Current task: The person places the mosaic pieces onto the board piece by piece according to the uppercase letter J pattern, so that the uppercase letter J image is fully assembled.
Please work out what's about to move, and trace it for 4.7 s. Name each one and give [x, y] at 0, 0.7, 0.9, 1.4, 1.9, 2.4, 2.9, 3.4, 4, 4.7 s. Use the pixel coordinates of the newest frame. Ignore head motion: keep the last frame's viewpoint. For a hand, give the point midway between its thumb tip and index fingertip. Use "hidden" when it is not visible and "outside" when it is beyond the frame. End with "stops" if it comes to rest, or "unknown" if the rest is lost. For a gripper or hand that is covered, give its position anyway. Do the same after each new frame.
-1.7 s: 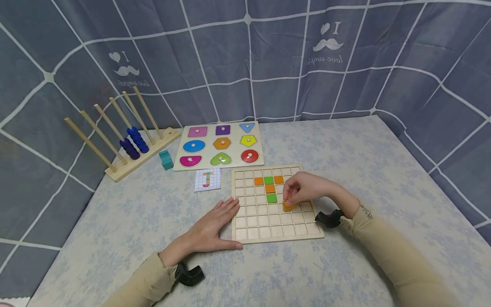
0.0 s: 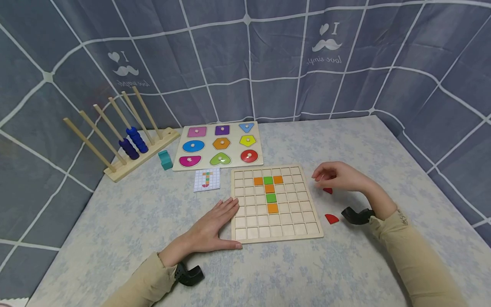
red quarter-circle tile: [328, 190] [328, 190] [327, 189] [327, 188] [326, 187] [325, 186] [326, 185] [300, 198] [276, 217] [274, 219]
right hand: [313, 183] [321, 183] [323, 185] [324, 187] [323, 187] [321, 187] [320, 189] [300, 197] [276, 214] [285, 212]

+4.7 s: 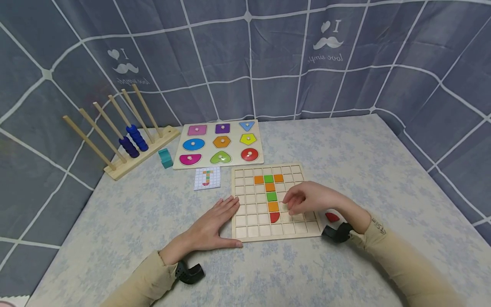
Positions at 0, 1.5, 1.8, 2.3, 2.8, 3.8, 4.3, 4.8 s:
red quarter-circle tile: [332, 217] [332, 217] [330, 218] [330, 216] [331, 215] [293, 205] [268, 208] [264, 204]
right hand: [286, 210] [327, 208] [326, 212] [325, 215] [327, 218] [291, 208] [265, 211] [256, 211]

